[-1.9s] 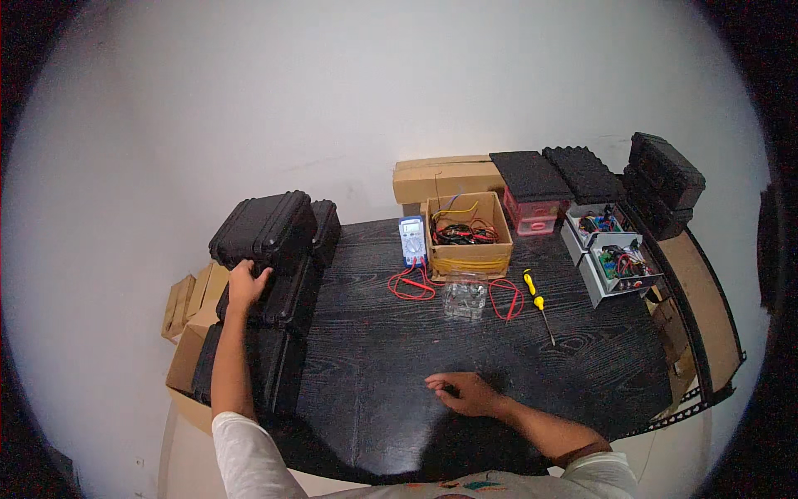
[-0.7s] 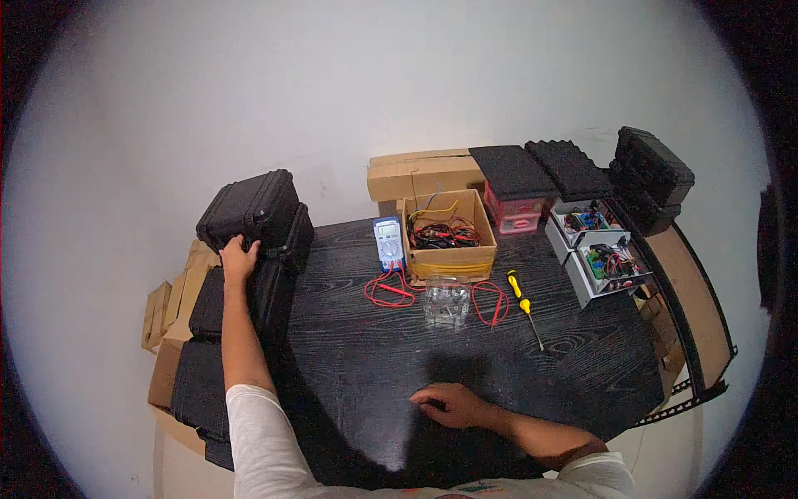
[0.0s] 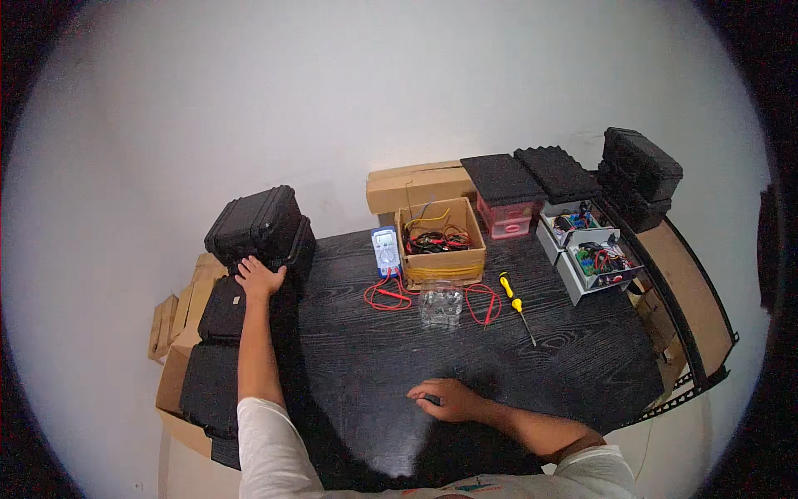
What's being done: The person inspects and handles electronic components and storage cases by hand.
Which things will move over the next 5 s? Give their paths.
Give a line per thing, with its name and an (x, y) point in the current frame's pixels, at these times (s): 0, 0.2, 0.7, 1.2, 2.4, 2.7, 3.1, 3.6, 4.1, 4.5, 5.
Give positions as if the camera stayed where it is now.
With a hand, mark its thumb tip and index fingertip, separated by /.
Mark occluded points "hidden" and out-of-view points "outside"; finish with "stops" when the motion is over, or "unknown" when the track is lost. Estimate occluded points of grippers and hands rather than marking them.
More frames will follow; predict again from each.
open metal chassis with green circuit board and wires: (598, 261) (598, 261) (598, 261) (597, 260) (544, 309) (474, 360) (454, 375) (447, 371) stops
left hand: (285, 266)/(248, 255) (316, 270)/(286, 256) (419, 368)/(415, 347) (422, 367)/(419, 350) (421, 367)/(418, 347) (422, 372)/(417, 345) (406, 355)/(409, 348) (396, 347)/(400, 344) stops
right hand: (419, 402)/(410, 394) (417, 403)/(407, 395) (431, 387)/(425, 380) (630, 264)/(631, 272) (572, 325)/(576, 315) (500, 381)/(511, 369) (474, 395)/(481, 394) (479, 403)/(479, 410) (465, 312)/(478, 305) (459, 298)/(459, 287) (438, 308)/(437, 309)

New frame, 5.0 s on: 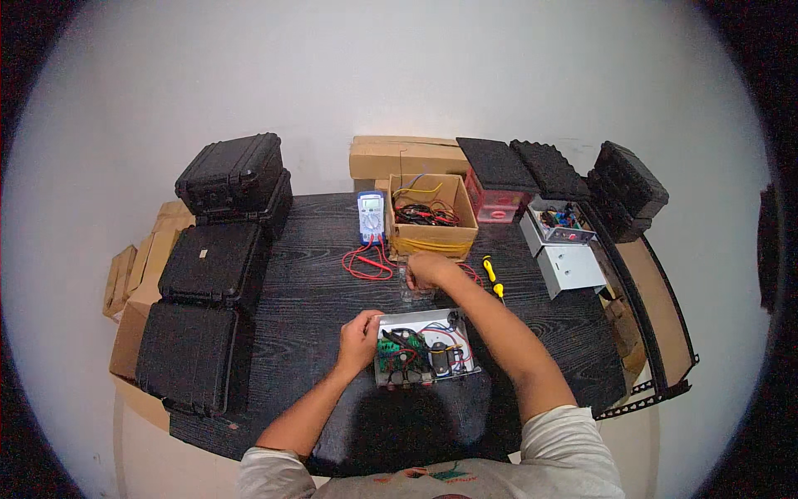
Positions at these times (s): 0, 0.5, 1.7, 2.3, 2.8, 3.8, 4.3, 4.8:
left hand: (377, 317)/(380, 315) (378, 314)/(382, 314) (378, 290)/(385, 292) (382, 293)/(390, 294) (392, 301)/(396, 298) stops
right hand: (417, 283)/(415, 284) (415, 278)/(415, 274) (427, 266)/(429, 267) (423, 272)/(421, 268) (397, 292)/(392, 291) (398, 293)/(393, 293) (407, 278)/(404, 279) (429, 265)/(432, 264)

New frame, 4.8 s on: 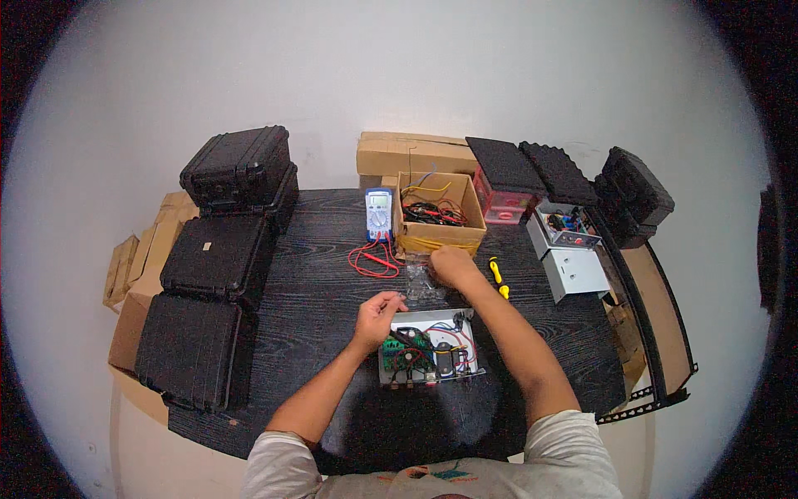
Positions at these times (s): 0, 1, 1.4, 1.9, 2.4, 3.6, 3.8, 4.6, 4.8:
left hand: (398, 298)/(403, 298) (398, 297)/(403, 299) (398, 297)/(403, 298) (400, 298)/(405, 299) (403, 302)/(406, 301) (413, 305)/(413, 293) (423, 315)/(427, 303) (433, 336)/(437, 333) (432, 337)/(436, 334)
right hand: (437, 265)/(439, 264) (441, 277)/(433, 275) (437, 281)/(433, 278) (411, 288)/(407, 284) (407, 293)/(404, 292) (419, 301)/(415, 297) (436, 314)/(431, 310) (460, 364)/(452, 344) (458, 362)/(449, 343)

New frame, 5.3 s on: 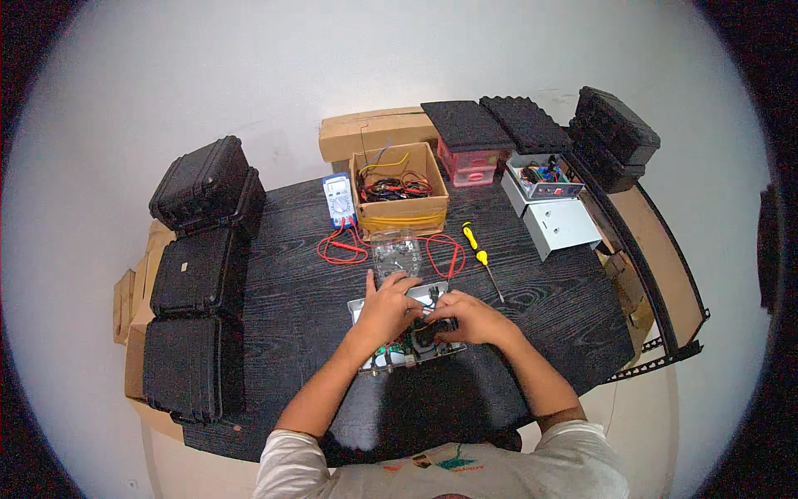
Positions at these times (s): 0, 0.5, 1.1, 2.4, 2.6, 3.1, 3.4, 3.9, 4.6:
open metal chassis with green circuit board and wires: (408, 328) (408, 329) (407, 328) (406, 326) (404, 324) (397, 298) (390, 303) (383, 304) (383, 303)
left hand: (414, 315)/(418, 312) (414, 314)/(419, 310) (407, 315)/(410, 308) (422, 368)/(418, 312) (416, 362)/(416, 311) (404, 348)/(392, 284) (387, 331)/(383, 284) (379, 359)/(364, 277) (380, 347)/(394, 285)
right hand: (443, 338)/(429, 320) (444, 333)/(432, 314) (440, 336)/(432, 313) (440, 307)/(440, 291) (449, 293)/(451, 281) (400, 325)/(407, 275) (400, 323)/(401, 282) stops

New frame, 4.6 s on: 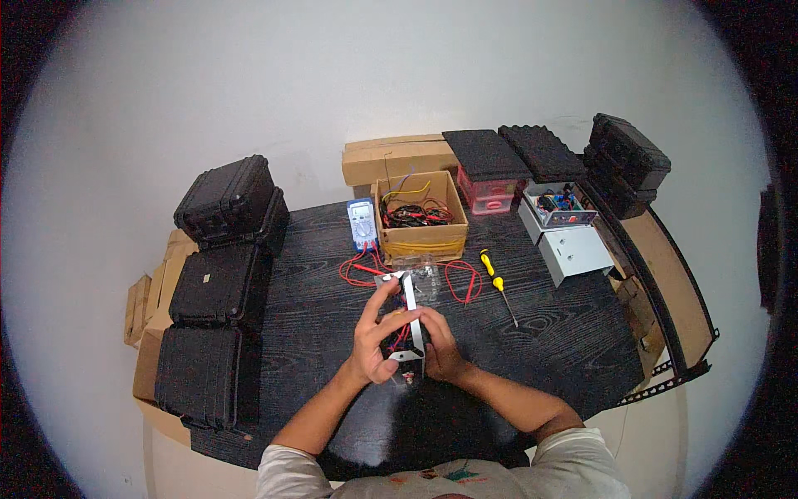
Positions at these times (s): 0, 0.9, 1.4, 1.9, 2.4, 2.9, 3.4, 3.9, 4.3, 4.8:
right hand: (423, 342)/(418, 311) (418, 265)/(421, 265) (417, 266)/(420, 267) (429, 275)/(430, 274) (420, 311)/(429, 296) (420, 312)/(426, 296) (419, 312)/(419, 306) (422, 308)/(422, 306) (425, 317)/(426, 311) (424, 323)/(425, 317)

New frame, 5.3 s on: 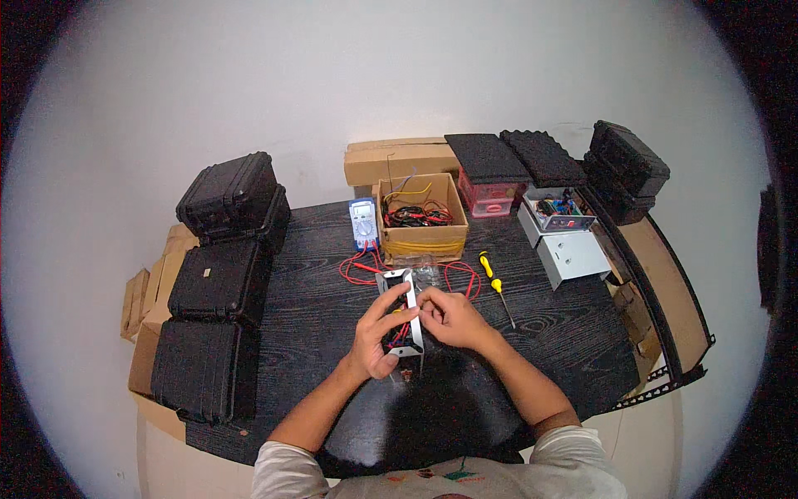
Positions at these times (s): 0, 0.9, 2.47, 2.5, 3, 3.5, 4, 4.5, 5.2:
open metal chassis with green circuit board and wires: (401, 321) (407, 319) (411, 345) stops
left hand: (399, 356)/(414, 306) (410, 358)/(423, 305) (412, 377)/(416, 305) (412, 377)/(415, 306) (410, 377)/(414, 307) (414, 378)/(415, 306) (426, 335)/(415, 305) (435, 339)/(431, 337) (440, 355)/(440, 348)
right hand: (421, 314)/(421, 305) (422, 311)/(425, 308) (474, 271)/(473, 267) (471, 273)/(471, 269) (423, 275)/(423, 270) (429, 284)/(426, 274) (436, 308)/(433, 305) (438, 293)/(439, 288) (439, 268)/(440, 263)

